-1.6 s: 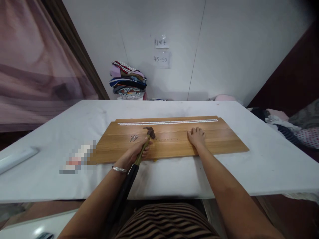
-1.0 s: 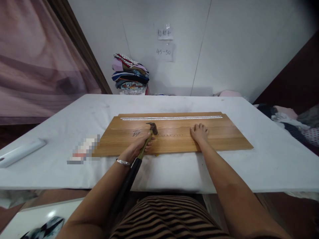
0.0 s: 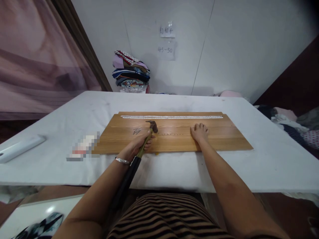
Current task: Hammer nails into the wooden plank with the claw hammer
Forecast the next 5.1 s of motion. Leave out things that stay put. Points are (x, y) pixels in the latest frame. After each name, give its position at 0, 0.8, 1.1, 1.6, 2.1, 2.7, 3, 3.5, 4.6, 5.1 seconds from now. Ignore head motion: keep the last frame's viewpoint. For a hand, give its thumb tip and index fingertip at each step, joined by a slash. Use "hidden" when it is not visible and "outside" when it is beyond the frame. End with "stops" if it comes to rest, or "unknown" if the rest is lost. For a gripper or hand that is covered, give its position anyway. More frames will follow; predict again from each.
claw hammer with black grip: (137, 159) (137, 159) (138, 159) (152, 146) (173, 155) (172, 160) stops
left hand: (153, 130)/(153, 137) (153, 130)/(153, 137) (153, 129)/(152, 136) (152, 118)/(154, 123) (157, 126)/(161, 135) (146, 138)/(147, 139) (146, 138)/(147, 139) stops
right hand: (193, 127)/(195, 127) (193, 127)/(195, 127) (193, 128)/(195, 127) (181, 126)/(180, 129) (159, 138)/(165, 142) (156, 143)/(163, 147) stops

